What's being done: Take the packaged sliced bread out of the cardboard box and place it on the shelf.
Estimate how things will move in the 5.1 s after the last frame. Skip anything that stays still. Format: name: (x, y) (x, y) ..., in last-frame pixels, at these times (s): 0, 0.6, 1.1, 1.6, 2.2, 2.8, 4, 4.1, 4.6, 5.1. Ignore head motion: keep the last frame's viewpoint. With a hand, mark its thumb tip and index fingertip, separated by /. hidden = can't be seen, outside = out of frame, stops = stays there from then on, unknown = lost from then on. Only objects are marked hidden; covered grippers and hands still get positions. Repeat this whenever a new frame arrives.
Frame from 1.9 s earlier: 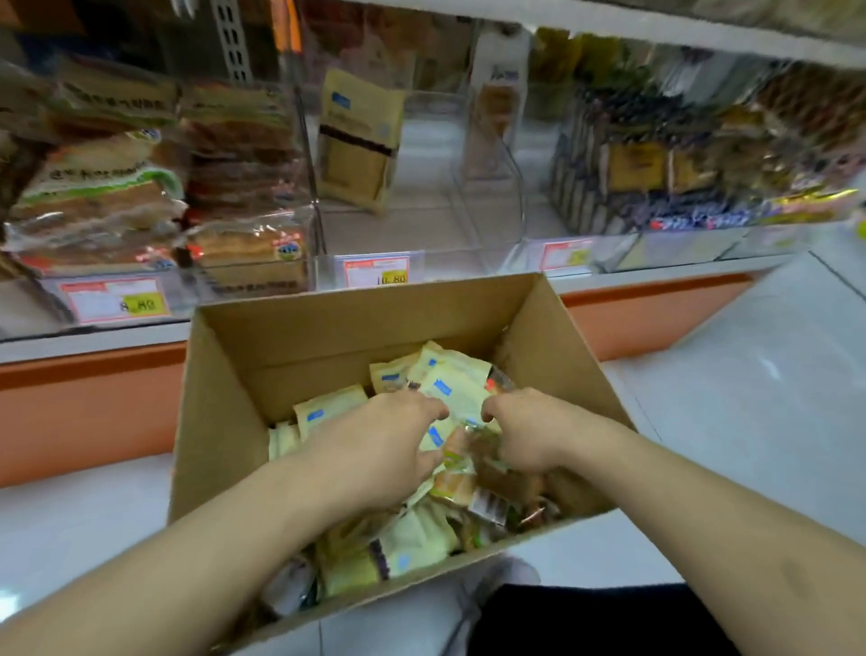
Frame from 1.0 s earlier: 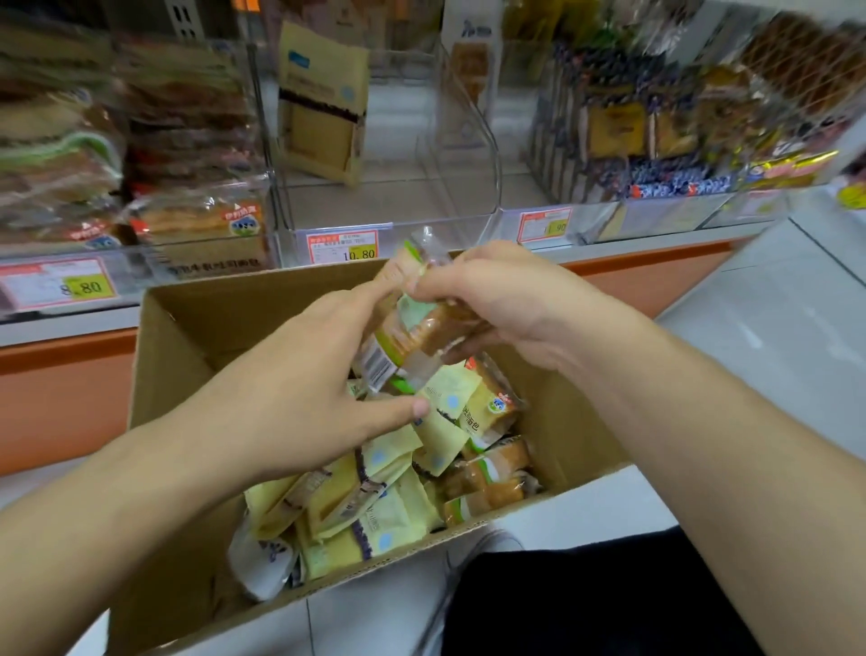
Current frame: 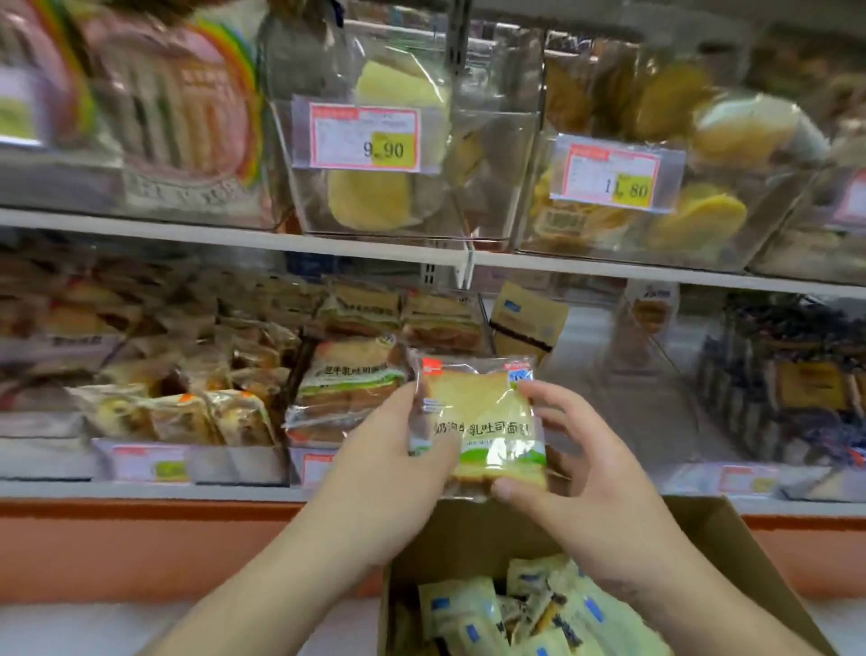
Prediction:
sliced bread pack with green stripe: (478, 423) (448, 377) (448, 376) (449, 383) stops
sliced bread pack with green stripe: outside outside outside outside outside outside (445, 372) (422, 337) (364, 296) (358, 298)
left hand: (458, 422)/(465, 398) (398, 408)/(395, 356) (410, 419)/(409, 347) (541, 508)/(542, 439) outside outside (421, 398)/(400, 361) (410, 365)/(393, 334) (324, 317)/(327, 271) (322, 306)/(311, 258)
right hand: (494, 492)/(513, 391) (450, 416)/(436, 361) (446, 436)/(436, 362) (623, 507)/(609, 434) (808, 618)/(767, 565) (815, 608)/(779, 563) (453, 455)/(479, 358) (436, 381)/(452, 324) (365, 315)/(391, 288) (386, 325)/(401, 286)

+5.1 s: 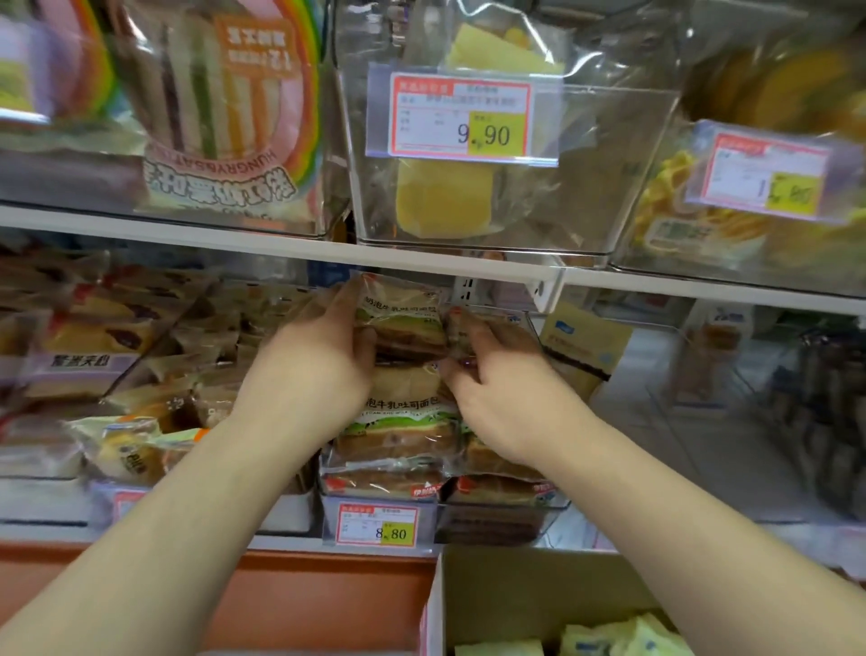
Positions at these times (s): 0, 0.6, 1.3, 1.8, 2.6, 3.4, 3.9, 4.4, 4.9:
sliced bread pack with green stripe: outside outside outside outside (569, 639) (475, 521) (397, 378) (395, 390) (390, 393)
sliced bread pack with green stripe: outside outside outside outside outside (624, 545) (545, 363) (492, 324) (489, 319)
left hand: (370, 330)/(357, 272) outside outside outside outside (513, 540)/(523, 555) (392, 371)/(364, 365) (440, 420)/(426, 359) (442, 433)/(446, 351)
right hand: (444, 353)/(457, 307) outside outside outside outside/(701, 650) (682, 529)/(631, 527) (582, 369)/(584, 342) (486, 320)/(500, 292) (469, 333)/(464, 298)

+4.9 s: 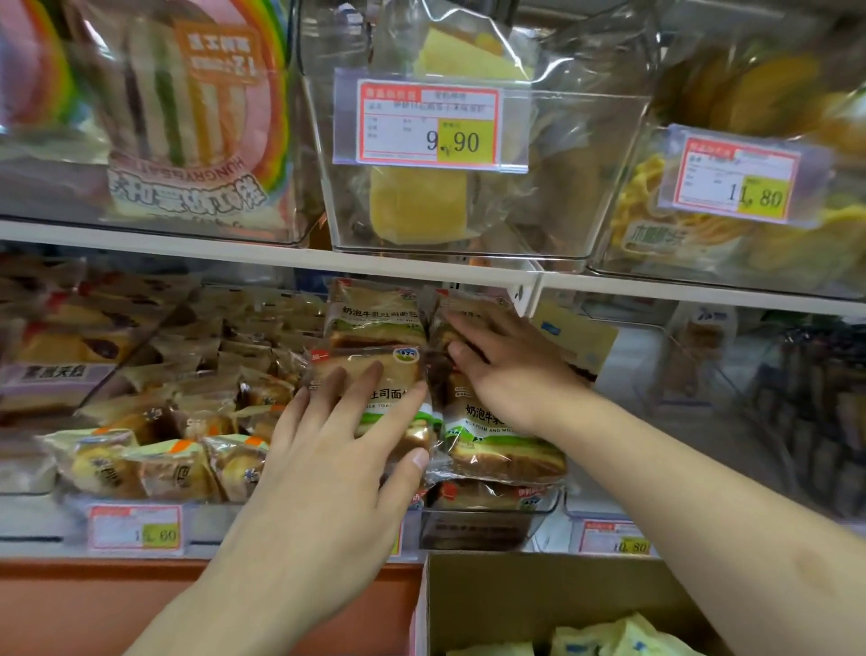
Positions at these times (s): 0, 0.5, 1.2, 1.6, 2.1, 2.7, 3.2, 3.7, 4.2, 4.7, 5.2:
sliced bread pack with green stripe: (372, 399) (370, 392) (357, 403) (357, 403) (357, 403) (357, 403) (357, 403) (357, 403) (351, 404) (374, 396) (361, 407)
sliced bread pack with green stripe: outside outside outside outside outside outside (707, 596) (538, 402) (507, 396) stops
left hand: (419, 441)/(425, 357) (433, 451)/(436, 359) outside outside outside (862, 606)/(857, 643) (706, 590)/(632, 565) (543, 455)/(494, 356) (455, 434)/(467, 371) (457, 449)/(418, 353) (514, 498)/(485, 375)
right hand: (452, 337)/(447, 302) (463, 346)/(453, 304) outside outside outside outside (754, 613)/(698, 581) (537, 474)/(566, 364) (517, 472)/(527, 381) (510, 501)/(529, 380) (579, 532)/(596, 404)

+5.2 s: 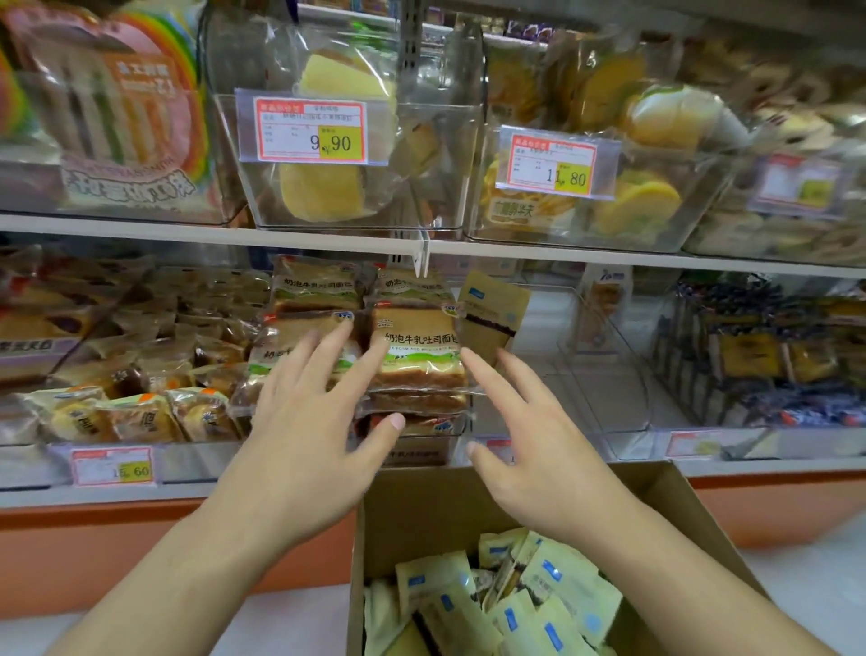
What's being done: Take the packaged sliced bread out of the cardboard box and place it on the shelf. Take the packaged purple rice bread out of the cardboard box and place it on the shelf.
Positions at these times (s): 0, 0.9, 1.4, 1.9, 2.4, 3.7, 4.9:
yellow purple rice bread packet: (568, 582) (559, 571) (557, 582) (647, 555) (647, 519) (590, 316) hidden
yellow purple rice bread packet: (433, 578) (433, 578) (430, 576) (480, 520) (444, 464) (494, 402) (575, 340)
left hand: (400, 406)/(383, 322) outside/(582, 645) (496, 622)/(512, 626) (504, 487)/(508, 476) (454, 417)/(475, 413) (539, 367)/(528, 352) (602, 325)/(593, 303)
right hand: (461, 436)/(465, 338) (593, 602)/(584, 574) (589, 591)/(610, 584) (653, 496)/(653, 506) (668, 436)/(652, 447) (581, 309)/(608, 285) (673, 403)/(671, 375)

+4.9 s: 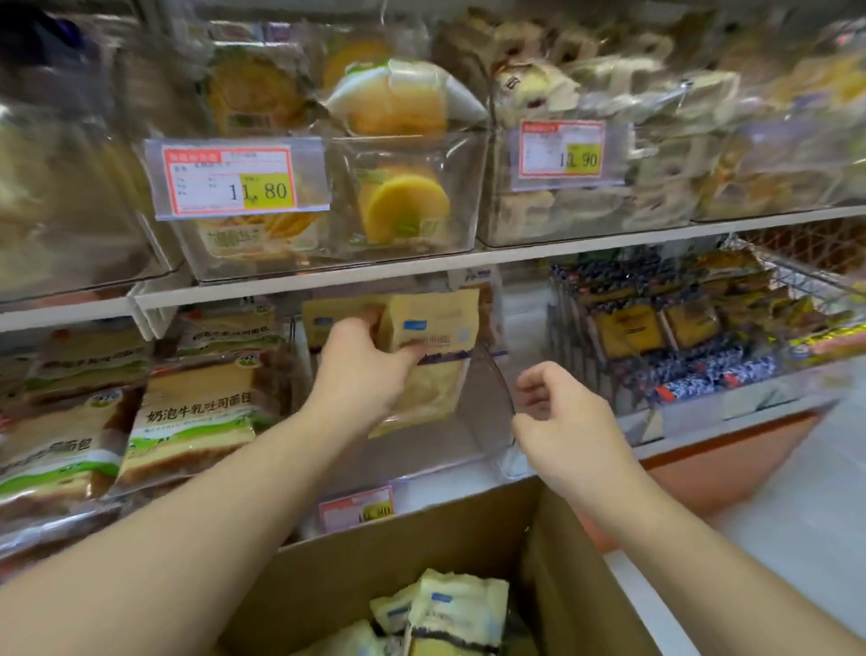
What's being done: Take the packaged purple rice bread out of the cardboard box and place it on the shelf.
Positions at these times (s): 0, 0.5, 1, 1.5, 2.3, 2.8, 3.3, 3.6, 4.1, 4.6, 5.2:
yellow purple rice bread packet: (422, 358) (423, 369) (425, 360) (420, 352) (414, 341) stops
yellow purple rice bread packet: outside outside outside outside outside outside outside outside outside outside (284, 653)
yellow purple rice bread packet: (456, 619) (456, 619) (456, 619) (456, 619) (456, 619) (456, 619) (456, 619) (456, 619) (455, 628) (454, 638) (458, 648)
left hand: (424, 342)/(414, 318) (425, 381)/(409, 356) (434, 390)/(417, 356) (419, 383)/(387, 345) (428, 380)/(438, 328) (478, 452)/(448, 391) outside outside outside/(376, 637) outside outside/(288, 606)
right hand: (518, 414)/(513, 382) (502, 419)/(509, 391) (500, 422)/(507, 390) (502, 421)/(506, 389) (502, 421)/(505, 395) (511, 445)/(523, 408) outside outside outside (435, 600)/(433, 585) outside/(468, 638)

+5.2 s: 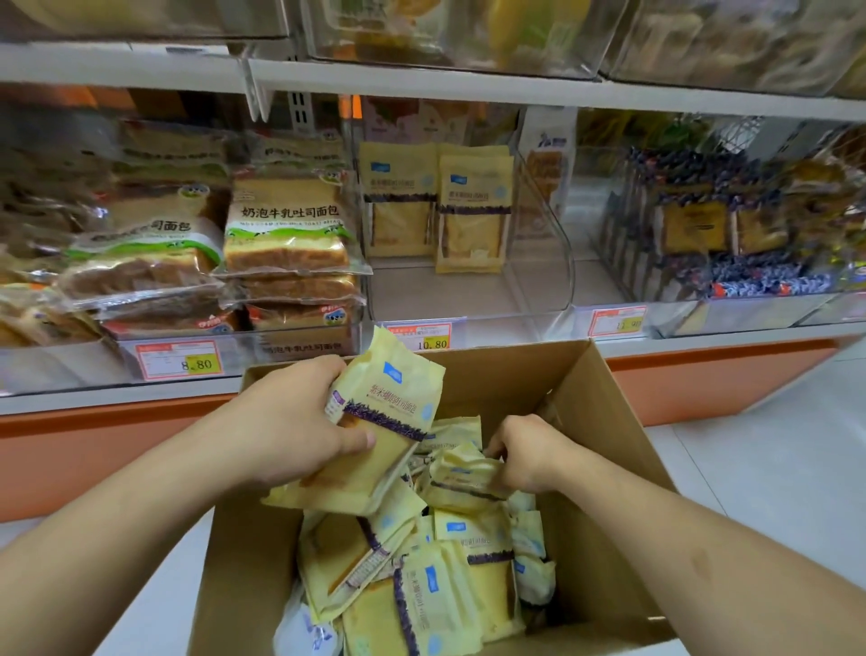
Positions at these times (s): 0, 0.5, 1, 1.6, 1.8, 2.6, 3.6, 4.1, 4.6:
yellow purple rice bread packet: (363, 426) (367, 384) (427, 367) (500, 210) (499, 212) (488, 229) (486, 178) stops
yellow purple rice bread packet: (467, 476) (495, 420) (522, 398) (613, 267) (634, 270) (621, 263) (494, 245) (494, 241) (516, 239)
left hand: (381, 433)/(366, 394) (378, 387)/(386, 357) (487, 382)/(464, 347) (510, 206)/(499, 196) (506, 216)/(497, 197) (471, 231)/(458, 219) (490, 277)/(472, 231) (481, 269)/(452, 232) (487, 403)/(473, 356)
right hand: (501, 482)/(487, 462) (526, 397)/(547, 404) (552, 315)/(543, 323) (639, 248)/(656, 221) (653, 253)/(674, 227) (634, 253)/(654, 228) (617, 261)/(621, 242) (608, 276)/(608, 257) (519, 379)/(517, 368)

